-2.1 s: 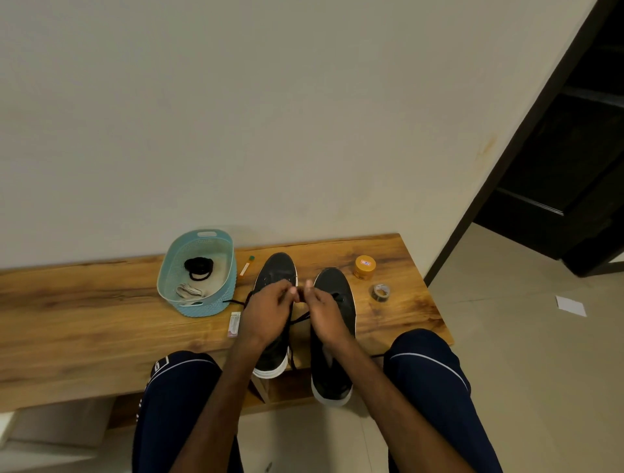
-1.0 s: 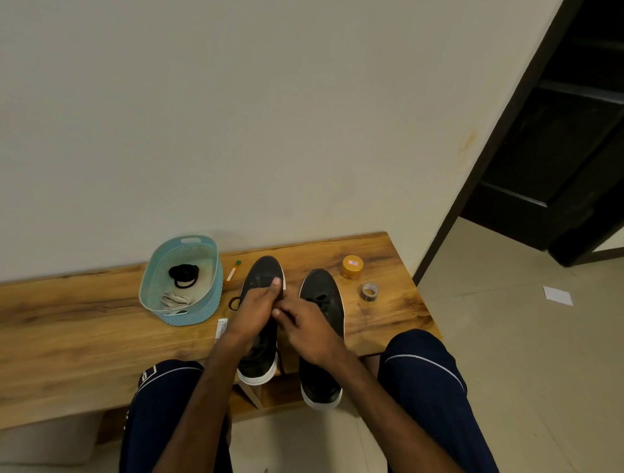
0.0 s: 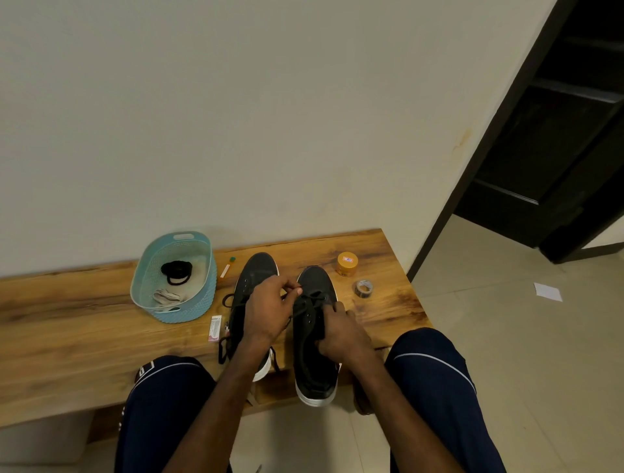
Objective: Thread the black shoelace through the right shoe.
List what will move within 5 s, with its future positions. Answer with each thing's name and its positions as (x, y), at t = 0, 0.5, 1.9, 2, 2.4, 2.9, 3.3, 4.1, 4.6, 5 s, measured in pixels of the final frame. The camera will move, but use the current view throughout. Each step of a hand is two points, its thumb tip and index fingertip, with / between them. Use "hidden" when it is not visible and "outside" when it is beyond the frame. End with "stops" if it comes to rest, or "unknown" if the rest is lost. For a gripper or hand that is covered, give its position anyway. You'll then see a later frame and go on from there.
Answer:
black shoelace: (297, 304) (323, 310) (346, 317) (325, 311) (362, 288) (328, 311) (361, 282) (346, 319) (350, 333) (356, 336)
left hand: (299, 288)/(300, 287) (320, 306)/(318, 304) (321, 324)/(283, 292) (320, 325)/(281, 296) (320, 326)/(282, 308) (316, 327)/(283, 307) (318, 326)/(281, 304) (312, 322)/(293, 308) (312, 318)/(300, 312) (309, 315)/(305, 313)
right hand: (315, 344)/(321, 313) (335, 321)/(324, 311) (355, 291)/(353, 288) (329, 313)/(330, 310) (404, 263)/(401, 266) (329, 313)/(330, 308) (368, 277)/(364, 282) (353, 319)/(358, 301) (359, 312)/(368, 308) (365, 309)/(354, 311)

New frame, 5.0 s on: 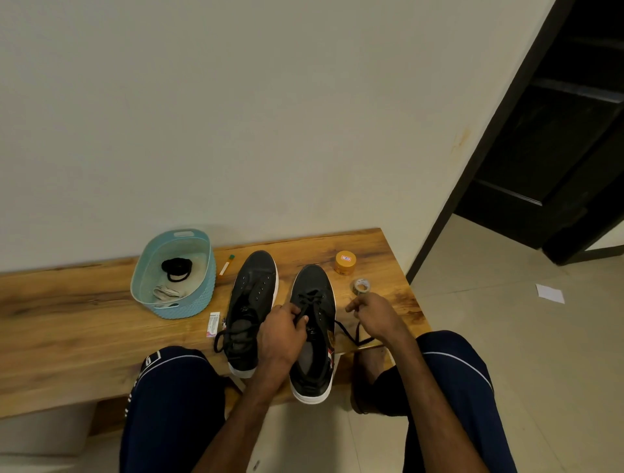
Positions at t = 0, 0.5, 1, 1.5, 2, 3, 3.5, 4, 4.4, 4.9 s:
black shoelace: (351, 334) (358, 325) (307, 310) (307, 313) (277, 301) (295, 314) (293, 313) (277, 320) (267, 334) (286, 320)
left hand: (305, 313)/(300, 310) (295, 315)/(295, 307) (291, 317)/(293, 308) (302, 314)/(301, 312) (250, 288)/(253, 287) (295, 313)/(291, 308) (281, 299)/(279, 291) (256, 295)/(264, 311) (255, 336)/(256, 349) (238, 326)/(237, 322)
right hand: (360, 307)/(350, 310) (353, 289)/(349, 288) (309, 310)/(306, 310) (314, 314)/(314, 301) (301, 326)/(330, 301) (298, 326)/(334, 299) (299, 327)/(330, 303) (303, 309)/(312, 296) (272, 332)/(276, 326) (303, 248)/(291, 256)

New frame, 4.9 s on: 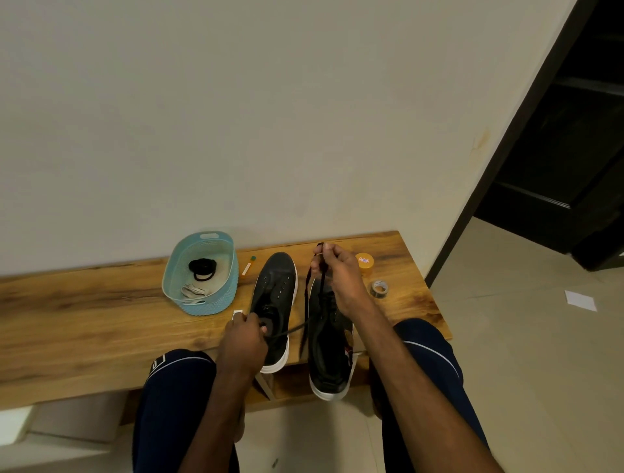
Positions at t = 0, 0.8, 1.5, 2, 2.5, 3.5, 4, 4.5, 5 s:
black shoelace: (306, 317) (293, 316) (285, 319) (269, 317) (299, 319) (339, 315) (340, 314) (355, 301) (338, 316)
left hand: (261, 323)/(259, 318) (282, 311)/(290, 319) (279, 293)/(292, 317) (257, 285)/(269, 282) (291, 293)/(294, 291) (335, 307)/(332, 308) (336, 311)/(334, 308) (329, 324)/(299, 291) (325, 328)/(289, 294)
right hand: (323, 248)/(311, 256) (303, 275)/(282, 288) (282, 304)/(273, 318) (276, 326)/(269, 339) (323, 332)/(335, 310) (346, 321)/(339, 313) (346, 314)/(339, 314) (387, 283)/(386, 281) (350, 316)/(348, 319)

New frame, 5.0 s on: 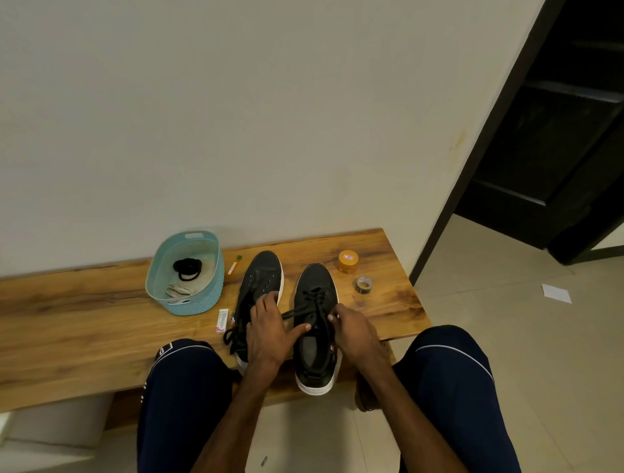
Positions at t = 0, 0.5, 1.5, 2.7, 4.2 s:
black shoelace: (322, 312) (340, 319) (347, 332) (346, 337) (304, 313)
left hand: (309, 324)/(273, 292) (309, 324)/(286, 308) (291, 315)/(285, 312) (295, 304)/(292, 296) (292, 315)/(295, 312)
right hand: (333, 312)/(331, 315) (342, 312)/(348, 297) (364, 337)/(365, 339) (351, 316)/(343, 306) (311, 315)/(308, 308)

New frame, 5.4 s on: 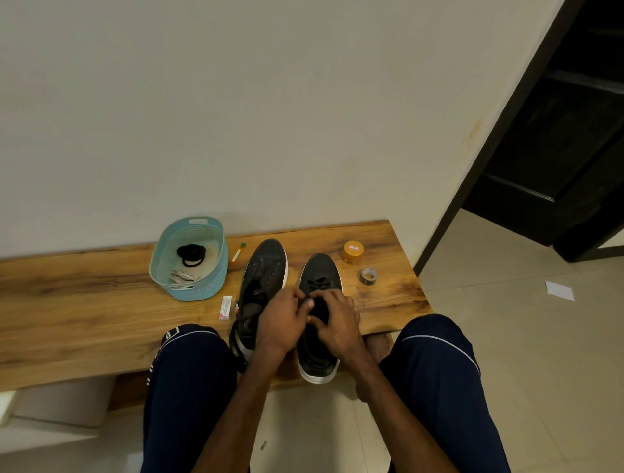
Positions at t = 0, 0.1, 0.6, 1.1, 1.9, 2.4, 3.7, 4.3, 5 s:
black shoelace: (308, 298) (309, 299) (288, 298) (291, 291) (294, 299) (285, 299) (289, 295) (293, 295) (290, 307)
left hand: (306, 300)/(303, 299) (311, 304)/(305, 305) (269, 266)/(276, 270) (268, 273)/(278, 276) (286, 298)/(285, 298) (263, 291)/(256, 293) (265, 267)/(264, 258) (284, 279)/(291, 287) (270, 289)/(256, 312)
right hand: (308, 318)/(311, 294) (306, 321)/(311, 294) (302, 322)/(315, 296) (306, 325)/(337, 291) (315, 312)/(330, 290) (319, 306)/(330, 288) (288, 307)/(276, 311) (299, 301)/(286, 306) (320, 298)/(317, 301)

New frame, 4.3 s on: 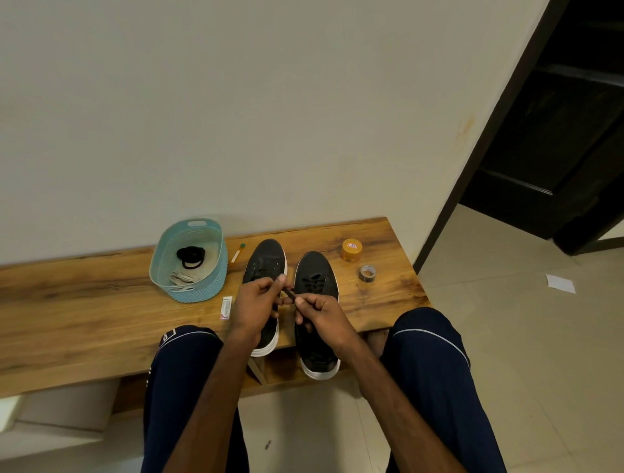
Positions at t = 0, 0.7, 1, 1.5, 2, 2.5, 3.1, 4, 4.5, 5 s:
black shoelace: (291, 294) (289, 305) (304, 294) (297, 290) (320, 299) (324, 299) (319, 301) (342, 313) (364, 310) (354, 329)
black sneaker with white sole: (317, 315) (317, 315) (317, 315) (316, 314) (317, 311) (319, 311) (316, 313) (316, 315) (317, 318) (319, 342)
left hand: (282, 278)/(289, 286) (268, 288)/(255, 311) (301, 296)/(308, 295) (300, 293)/(300, 296) (320, 299)/(317, 300) (324, 304)/(320, 295) (318, 317)/(280, 294) (313, 319)/(294, 304) (307, 311)/(305, 327) (282, 236)/(296, 259)
right hand: (297, 299)/(285, 304) (318, 296)/(315, 299) (313, 300)/(313, 296) (316, 318)/(326, 298) (331, 302)/(325, 299) (332, 299)/(328, 303) (332, 305)/(336, 310) (344, 308)/(347, 312) (376, 306)/(383, 311) (374, 221)/(367, 226)

